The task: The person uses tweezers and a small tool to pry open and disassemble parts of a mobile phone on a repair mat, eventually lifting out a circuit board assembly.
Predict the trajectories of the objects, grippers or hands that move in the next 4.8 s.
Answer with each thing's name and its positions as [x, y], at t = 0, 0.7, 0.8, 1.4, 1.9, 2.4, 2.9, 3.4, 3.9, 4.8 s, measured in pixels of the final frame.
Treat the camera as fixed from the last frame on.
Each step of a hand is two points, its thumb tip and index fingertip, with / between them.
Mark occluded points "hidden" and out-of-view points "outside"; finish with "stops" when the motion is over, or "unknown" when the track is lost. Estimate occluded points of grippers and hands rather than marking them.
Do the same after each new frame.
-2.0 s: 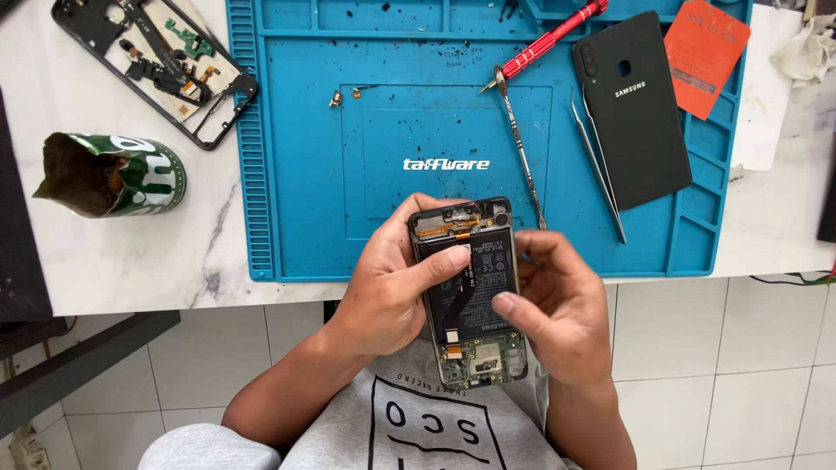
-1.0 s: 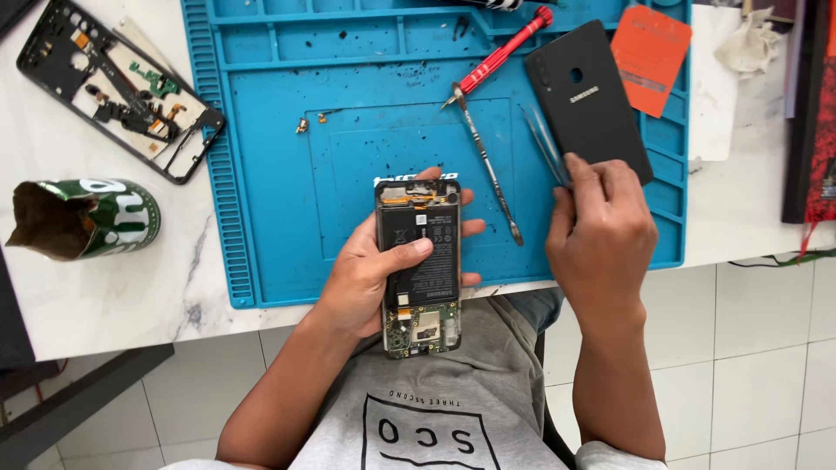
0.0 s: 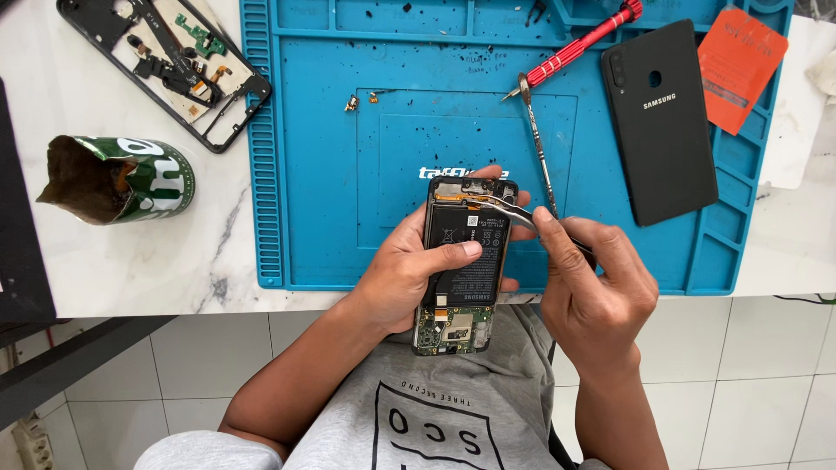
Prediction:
curved metal tweezers: [555, 231] [546, 239] [545, 241] [543, 244] [544, 243] [541, 246] [538, 249] [537, 251] [540, 246] [530, 256]
right hand: [558, 230]/[542, 212] [553, 232]/[537, 222] [557, 236]/[534, 228] [549, 236]/[533, 229] [541, 232]/[540, 226] [537, 237]/[537, 228] [537, 237]/[532, 230] [541, 237]/[526, 236] [530, 238]/[532, 233] [528, 251]/[535, 236]

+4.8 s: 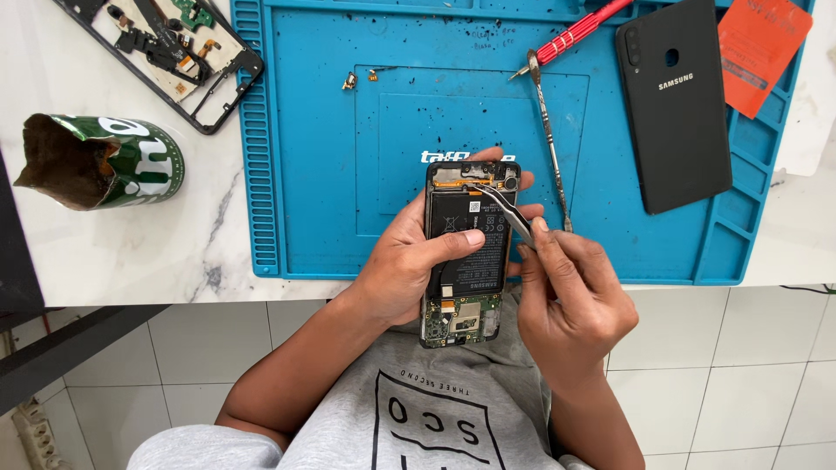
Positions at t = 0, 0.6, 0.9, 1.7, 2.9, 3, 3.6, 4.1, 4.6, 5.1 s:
opened phone with exposed battery: [468, 255] [466, 255] [467, 255] [466, 255] [472, 265] [474, 278] [485, 312] [480, 337] [482, 325] [466, 329]
curved metal tweezers: [538, 245] [541, 249] [531, 245] [532, 253] [539, 291] [542, 301] [580, 316] [614, 290] [602, 290] [617, 293]
left hand: [482, 234]/[500, 153] [481, 235]/[498, 154] [480, 236]/[497, 151] [480, 237]/[493, 154] [494, 271]/[481, 183] [498, 288]/[483, 191] [499, 322]/[512, 225] [478, 361]/[552, 241] [491, 342]/[552, 213] [480, 353]/[539, 211]
right hand: [533, 240]/[542, 224] [532, 240]/[541, 224] [524, 241]/[534, 223] [530, 240]/[528, 237] [526, 275]/[543, 273] [535, 285]/[546, 285] [538, 317]/[574, 305] [587, 272]/[624, 271] [579, 272]/[604, 271] [595, 283]/[625, 282]

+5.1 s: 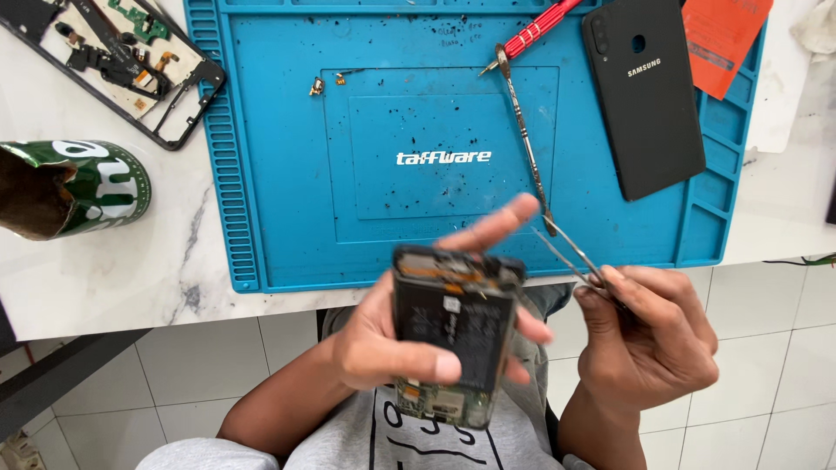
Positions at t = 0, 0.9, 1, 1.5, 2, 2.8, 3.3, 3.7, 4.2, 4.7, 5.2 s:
opened phone with exposed battery: [452, 337] [495, 357] [495, 355] [486, 329] [481, 316] [482, 301] [487, 296] stops
curved metal tweezers: [604, 286] [664, 398] [652, 389] [577, 382] [569, 372] [571, 362] [593, 338] [595, 347] [585, 346] [588, 339] [596, 336]
left hand: [467, 362]/[519, 210] [503, 358]/[550, 253] [509, 360]/[553, 251] [502, 334]/[518, 239] [500, 317]/[509, 225] [501, 304]/[510, 214] [508, 292]/[515, 203] stops
right hand: [582, 277]/[611, 275] [677, 413]/[696, 399] [663, 412]/[682, 392] [555, 396]/[595, 379] [545, 360]/[580, 369] [551, 351]/[580, 352] [570, 321]/[588, 313] [572, 333]/[590, 327] [558, 333]/[589, 331] [558, 323]/[584, 321] [573, 324]/[589, 318]

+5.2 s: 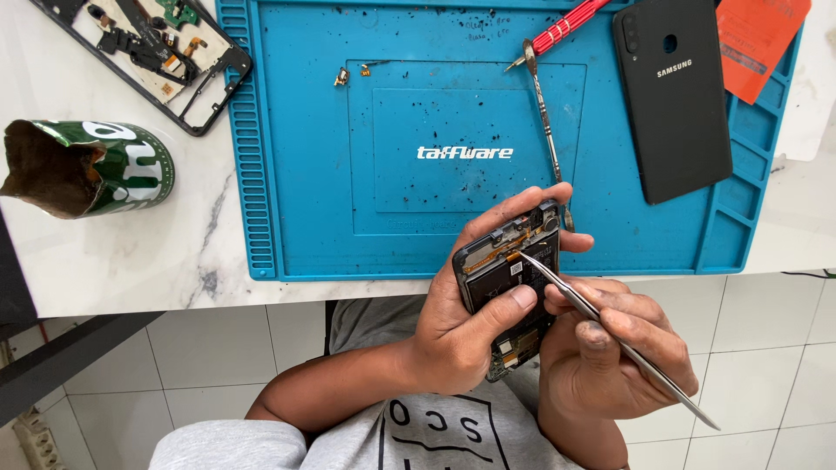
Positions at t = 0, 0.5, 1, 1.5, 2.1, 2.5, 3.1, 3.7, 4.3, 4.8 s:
curved metal tweezers: [614, 337] [606, 337] [608, 329] [647, 288] [637, 288] [624, 316] [609, 329] [622, 277] [605, 333] [601, 339]
right hand: [590, 323]/[607, 318] [579, 322]/[600, 317] [582, 315]/[600, 308] [612, 269]/[629, 264] [619, 283]/[632, 272] [590, 298]/[614, 292] [570, 301]/[597, 304] [606, 272]/[618, 264] [572, 310]/[596, 310] [565, 311]/[586, 311]

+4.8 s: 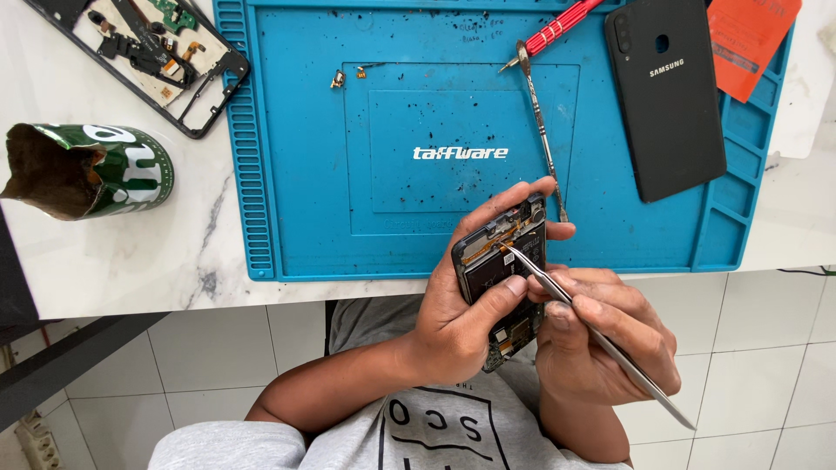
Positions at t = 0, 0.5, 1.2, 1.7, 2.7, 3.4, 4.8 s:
opened phone with exposed battery: [500, 282] [505, 283] [523, 315] [527, 328] [507, 335] [513, 330] [514, 325]
curved metal tweezers: [597, 334] [614, 282] [671, 354] [672, 338] [655, 320] [643, 311] [633, 300]
left hand: [523, 274]/[527, 190] [527, 280]/[531, 194] [525, 336]/[572, 273] [527, 350]/[586, 291] [519, 340]/[589, 266] [522, 337]/[585, 258] [529, 330]/[577, 244]
right hand: [561, 307]/[582, 307] [588, 272]/[603, 267] [638, 368]/[672, 338] [656, 362]/[664, 317] [626, 346]/[656, 307] [622, 332]/[648, 300] [620, 306]/[631, 290]

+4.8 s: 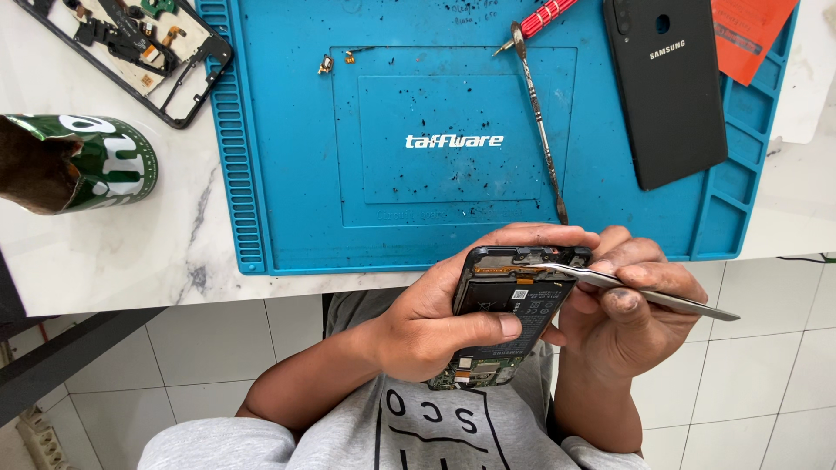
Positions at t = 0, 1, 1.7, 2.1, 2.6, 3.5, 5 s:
opened phone with exposed battery: [507, 317] [510, 316] [510, 315] [511, 314] [502, 333] stops
curved metal tweezers: [630, 290] [638, 284] [635, 283] [634, 293] [644, 337] [633, 336] [640, 333]
left hand: [522, 322]/[572, 233] [526, 318]/[574, 235] [525, 320]/[573, 234] [526, 315]/[574, 231] [513, 321]/[572, 231] [515, 325]/[571, 241] [520, 327]/[580, 250]
right hand: [616, 297]/[628, 280] [626, 288]/[626, 269] [626, 286]/[631, 267] [629, 300]/[633, 279] [626, 351]/[658, 334] [603, 333]/[630, 327] [607, 331]/[632, 330]

